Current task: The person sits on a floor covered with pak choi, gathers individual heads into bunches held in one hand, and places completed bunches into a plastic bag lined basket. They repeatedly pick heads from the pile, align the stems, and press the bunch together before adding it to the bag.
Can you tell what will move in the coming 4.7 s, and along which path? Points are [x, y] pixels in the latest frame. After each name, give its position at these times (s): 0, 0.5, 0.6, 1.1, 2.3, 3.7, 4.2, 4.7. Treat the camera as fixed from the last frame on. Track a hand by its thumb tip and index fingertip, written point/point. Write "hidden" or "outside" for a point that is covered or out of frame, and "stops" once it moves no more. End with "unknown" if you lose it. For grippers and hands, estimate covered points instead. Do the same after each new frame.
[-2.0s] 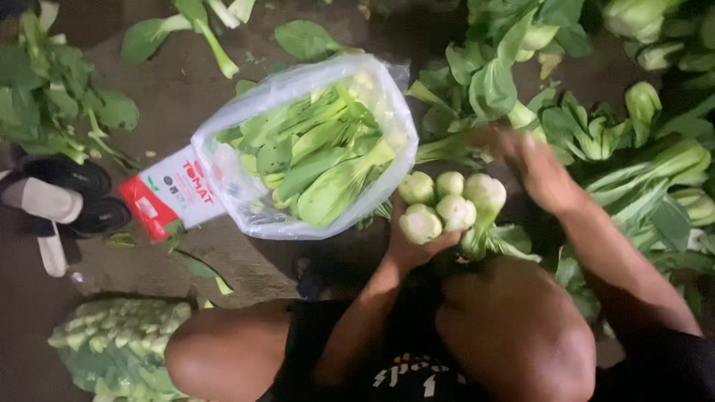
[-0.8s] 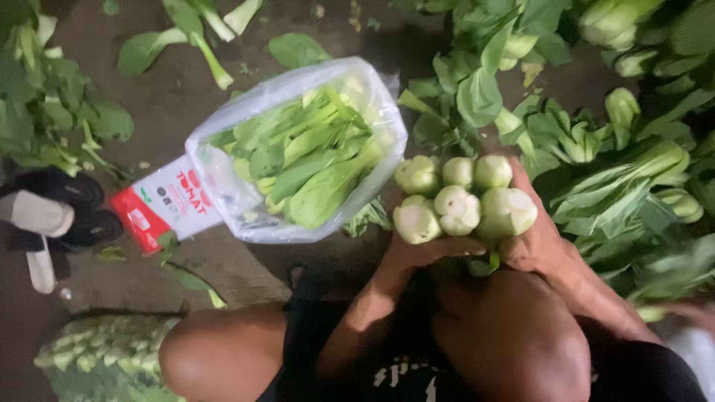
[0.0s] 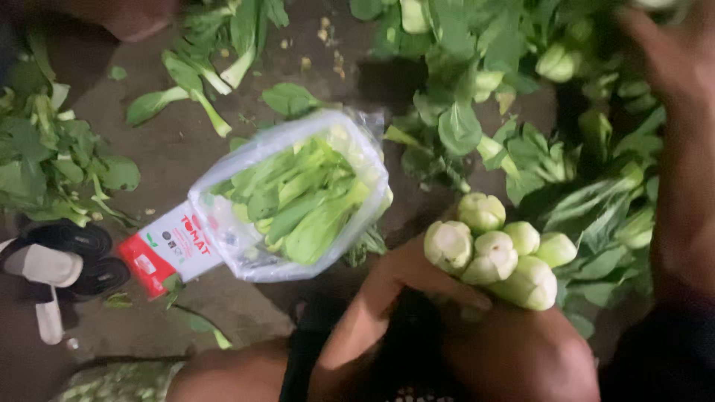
bunch of pak choi: hidden hidden hidden hidden [360, 279] [274, 213] [293, 188] [254, 214]
clear plastic bag of pak choi: [290, 197] [290, 197] [290, 197] [290, 197] [290, 197] [290, 197] [290, 197] [270, 169]
pak choi head: hidden outside outside outside [404, 254] hidden hidden hidden
right hand: [614, 15]/[627, 7] [527, 0]/outside outside [668, 14]/outside [371, 341]/[402, 224] [292, 213]/[213, 171] [239, 162]/[228, 142] [251, 218]/[206, 158]

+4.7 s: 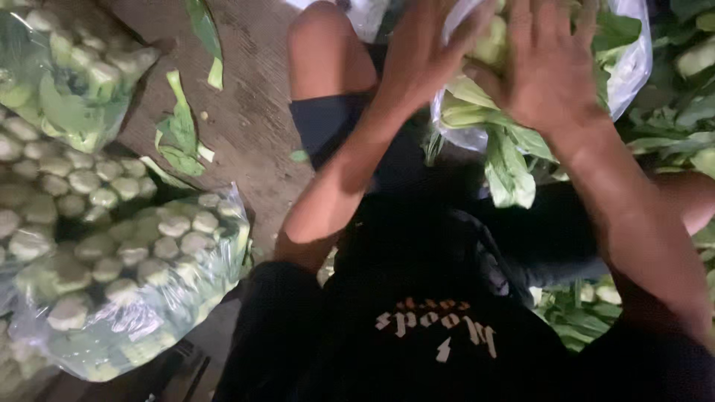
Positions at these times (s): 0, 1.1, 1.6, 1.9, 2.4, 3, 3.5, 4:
bunch of pak choi: [503, 95] [534, 77] [529, 94] [525, 99] [533, 105] [529, 99] [537, 99] [523, 119]
clear plastic bag of pak choi: [542, 73] [516, 104] [509, 117] [507, 121] [539, 112] [539, 116] [537, 108] [536, 123]
left hand: [489, 10]/outside [446, 154]/[440, 132] [441, 167]/[432, 144] [441, 164]/[435, 136] [491, 106]/[550, 60] [491, 98]/[535, 65] [507, 148]/[554, 71] [435, 67]/[428, 68]
right hand: [465, 77]/outside [482, 150]/[469, 123] [522, 172]/[509, 157] [503, 201]/[505, 176] [644, 142]/[650, 159] [665, 143]/outside [676, 101]/[685, 92] [668, 161]/[631, 183]

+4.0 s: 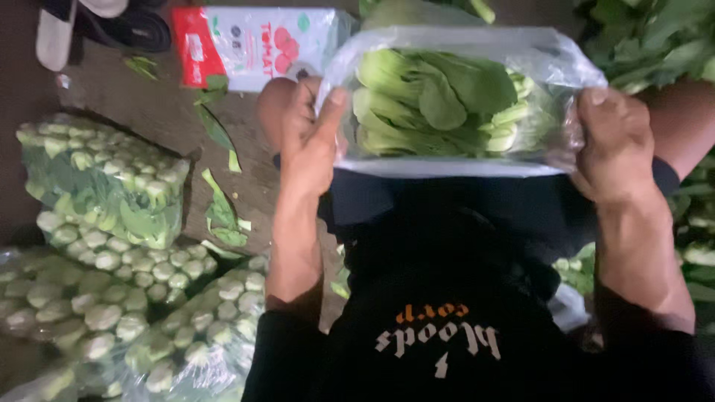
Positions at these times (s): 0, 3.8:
bunch of pak choi: [430, 103] [462, 121]
clear plastic bag of pak choi: [458, 100] [473, 105]
left hand: [338, 93]/[337, 95] [581, 217]/[586, 138]

